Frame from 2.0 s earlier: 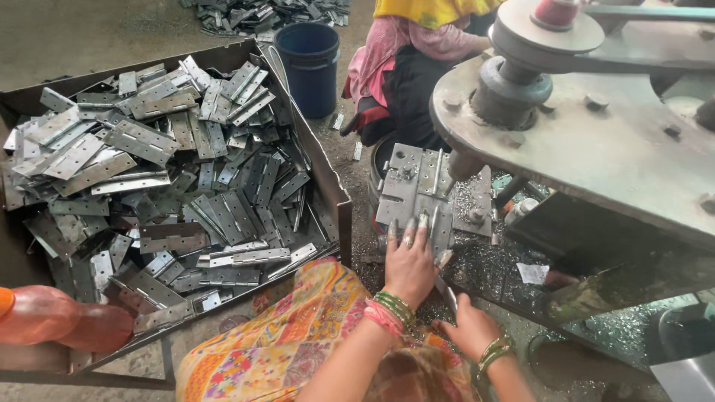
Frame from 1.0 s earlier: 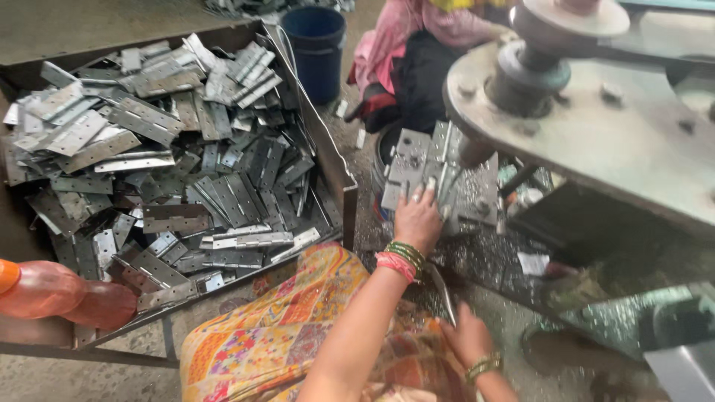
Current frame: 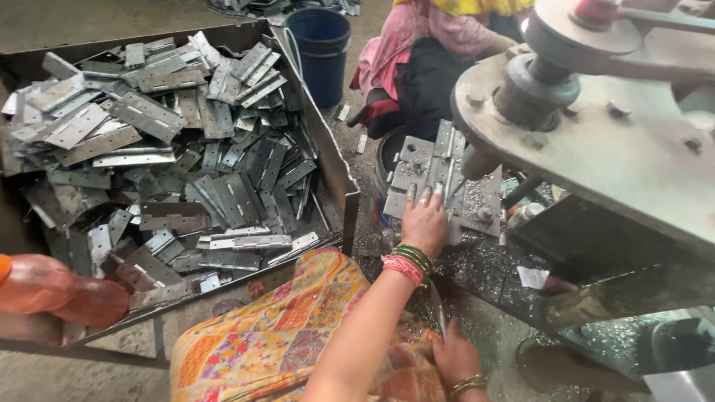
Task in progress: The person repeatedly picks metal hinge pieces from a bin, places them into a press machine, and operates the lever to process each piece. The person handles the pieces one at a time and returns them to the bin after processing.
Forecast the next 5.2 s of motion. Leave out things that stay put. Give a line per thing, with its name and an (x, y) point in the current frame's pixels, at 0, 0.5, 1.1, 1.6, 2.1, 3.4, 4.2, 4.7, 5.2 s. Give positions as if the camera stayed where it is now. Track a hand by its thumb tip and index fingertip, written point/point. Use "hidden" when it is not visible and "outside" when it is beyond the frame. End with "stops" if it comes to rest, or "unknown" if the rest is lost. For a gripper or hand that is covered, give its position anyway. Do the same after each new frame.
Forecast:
bent metal machine lever: (437, 301) (441, 300) (446, 284) (442, 281) (440, 294) (443, 285) (455, 275) (456, 274) (444, 277)
steel hinge: (446, 182) (453, 167) (459, 240) (434, 200) (444, 202) (448, 180) (447, 169) stops
steel hinge: (248, 241) (248, 241) (248, 241) (248, 241) (248, 241) (248, 241) (248, 241) (247, 191) (407, 176)
left hand: (441, 212)/(438, 201) (442, 196)/(441, 187) (441, 250)/(443, 242) (427, 218)/(421, 206) (438, 237)/(431, 222) (440, 216)/(439, 208) (308, 225)/(301, 212) (269, 218)/(271, 214) (391, 196)/(400, 172)
right hand: (433, 334)/(451, 323) (436, 328)/(453, 323) (460, 293)/(485, 278) (454, 295)/(475, 280) (437, 324)/(458, 308) (441, 320)/(465, 314) (464, 316)/(485, 314) (460, 317)/(475, 303) (442, 317)/(467, 316)

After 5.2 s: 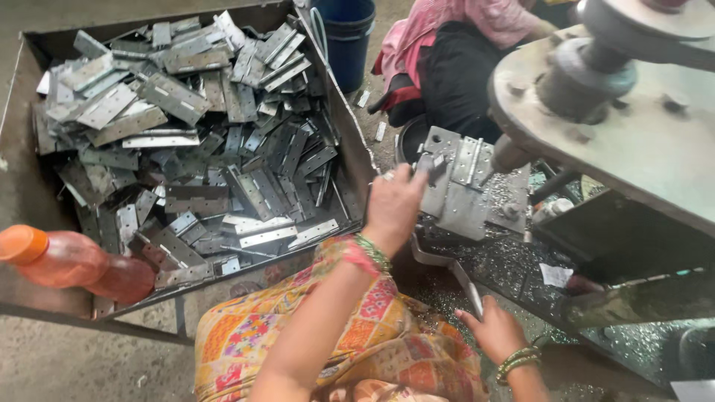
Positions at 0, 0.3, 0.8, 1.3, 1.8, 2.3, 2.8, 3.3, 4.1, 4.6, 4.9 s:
bent metal machine lever: (460, 274) (458, 280) (460, 282) (459, 277) (460, 278) (461, 277) (461, 274) (461, 277) (461, 278) (462, 276) (455, 294)
steel hinge: (429, 170) (444, 201) (460, 220) (465, 199) (467, 193) (468, 184) (471, 170) (470, 168) (460, 198) stops
left hand: (412, 190)/(422, 166) (428, 221)/(431, 206) (454, 257)/(451, 223) (457, 224)/(455, 211) (464, 224)/(456, 207) (456, 220)/(456, 206) (458, 210)/(459, 200) (461, 200)/(458, 201) (466, 207)/(463, 191) (469, 232)/(460, 214) (455, 229)/(452, 216)
right hand: (457, 313)/(482, 313) (451, 315)/(479, 315) (451, 312)/(479, 308) (453, 319)/(481, 309) (459, 316)/(484, 306) (459, 317)/(482, 310) (458, 316)/(483, 307) (458, 309)/(481, 304) (480, 294)/(506, 279) (467, 304)/(494, 287) (448, 326)/(471, 315)

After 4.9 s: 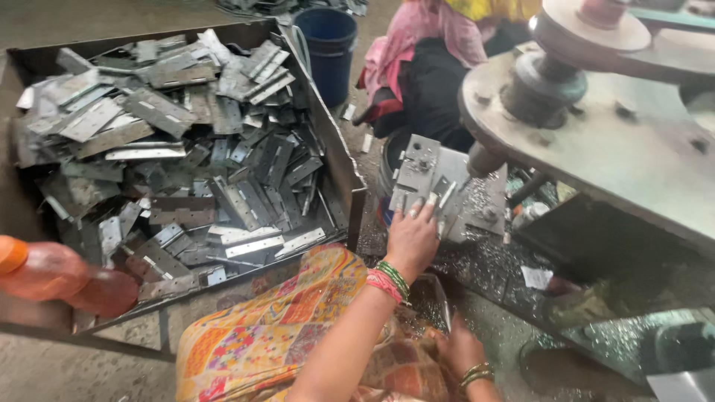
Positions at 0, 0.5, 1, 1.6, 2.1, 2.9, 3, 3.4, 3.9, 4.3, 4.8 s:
bent metal machine lever: (440, 295) (442, 288) (445, 295) (444, 288) (444, 285) (459, 276) (456, 275) (465, 282) (447, 276) (449, 286) (441, 294)
steel hinge: (445, 198) (448, 194) (447, 209) (449, 192) (451, 178) (450, 171) (450, 171) (450, 171) (450, 171) (450, 171) (452, 164)
steel hinge: (232, 202) (232, 202) (232, 202) (232, 202) (232, 202) (232, 202) (232, 202) (213, 196) (384, 177) (444, 215) (445, 207)
left hand: (436, 229)/(434, 217) (439, 228)/(433, 224) (441, 237)/(439, 225) (444, 218)/(439, 209) (443, 209)/(439, 201) (313, 196)/(299, 188) (256, 190)/(231, 181) (209, 208)/(190, 194) (378, 186)/(376, 168) (460, 236)/(441, 217) (443, 221)/(440, 209)
right hand: (434, 327)/(457, 315) (436, 331)/(458, 323) (437, 327)/(462, 312) (440, 322)/(466, 311) (438, 319)/(462, 311) (478, 298)/(496, 288) (472, 290)/(489, 280) (475, 275)/(489, 263) (455, 300)/(471, 287) (442, 306)/(461, 289) (434, 327)/(462, 306)

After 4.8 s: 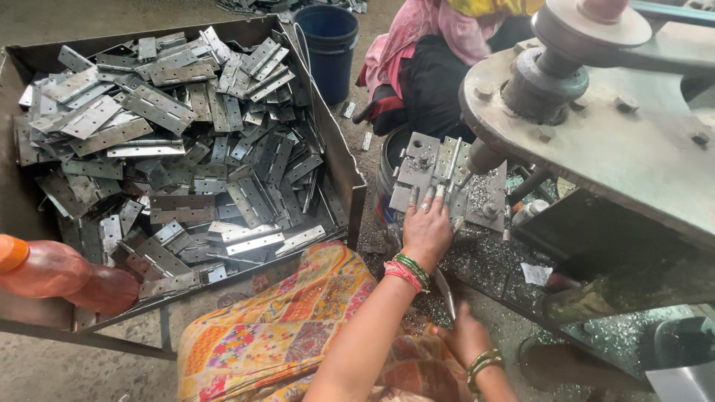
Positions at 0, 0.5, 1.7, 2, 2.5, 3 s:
bent metal machine lever: (444, 290) (444, 291) (450, 277) (443, 298) (453, 281) (448, 277)
steel hinge: (447, 203) (450, 193) (455, 169) (457, 167) (449, 232) (437, 194)
left hand: (445, 217)/(442, 205) (446, 215)/(442, 204) (442, 203)/(443, 199) (445, 196)/(445, 195) (437, 256)/(440, 244) (449, 214)/(438, 199)
right hand: (437, 323)/(465, 302) (436, 333)/(458, 321) (444, 313)/(471, 302) (434, 332)/(457, 321) (464, 288)/(486, 277) (465, 287)/(486, 275)

